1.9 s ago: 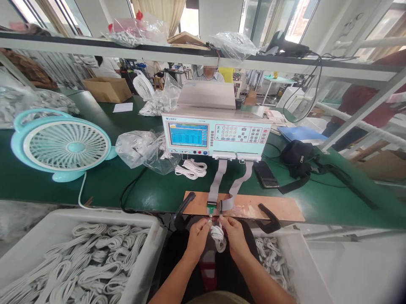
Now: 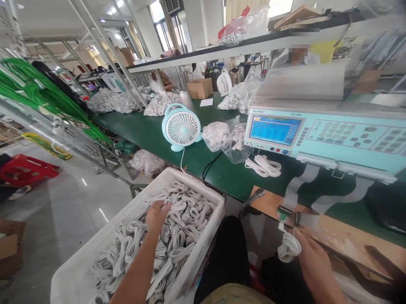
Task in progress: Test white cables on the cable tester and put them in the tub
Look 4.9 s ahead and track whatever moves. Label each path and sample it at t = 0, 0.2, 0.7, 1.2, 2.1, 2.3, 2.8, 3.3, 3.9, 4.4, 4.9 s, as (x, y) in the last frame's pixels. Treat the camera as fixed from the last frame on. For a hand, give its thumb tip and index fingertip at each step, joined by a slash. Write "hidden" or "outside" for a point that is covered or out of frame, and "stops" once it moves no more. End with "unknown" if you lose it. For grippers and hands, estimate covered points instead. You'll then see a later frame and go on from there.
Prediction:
coiled white cable: (289, 247) (287, 246) (289, 258) hidden hidden hidden hidden hidden hidden hidden hidden
coiled white cable: hidden (177, 194) (291, 242) outside (302, 294) (298, 301) (301, 279) (303, 261) (297, 253) (294, 254) (292, 253)
coiled white cable: hidden (169, 221) (258, 260) (261, 266) (266, 281) hidden hidden hidden (266, 267) (269, 262) (278, 267)
left hand: (168, 203)/(165, 206) (177, 193)/(177, 198) (293, 227)/(289, 236) (314, 267)/(303, 274) (304, 276)/(305, 285) (303, 284)/(306, 290) unknown
right hand: (294, 230)/(290, 229) (296, 230)/(289, 231) (299, 235)/(295, 238) outside (313, 292)/(307, 291) (308, 292)/(305, 292) unknown

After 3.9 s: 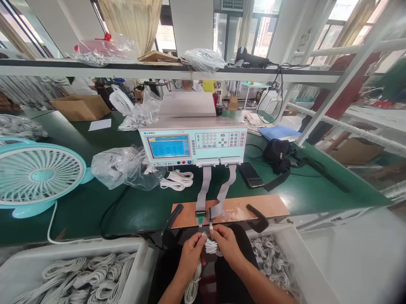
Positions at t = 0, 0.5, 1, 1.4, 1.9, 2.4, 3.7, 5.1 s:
coiled white cable: (192, 285) (194, 277) (202, 273) (198, 279) hidden hidden (207, 265) (211, 248)
left hand: (206, 236)/(208, 244) (202, 230)/(203, 241) (201, 230)/(204, 237) (202, 227)/(205, 236) (201, 225)/(202, 233) (208, 231)/(208, 243) (210, 241)/(205, 249) (201, 231)/(202, 242)
right hand: (210, 231)/(209, 237) (209, 228)/(208, 233) (208, 228)/(205, 230) (208, 228)/(205, 233) (207, 230)/(207, 233) (220, 238)/(223, 245) (214, 255)/(212, 259) (209, 230)/(210, 236)

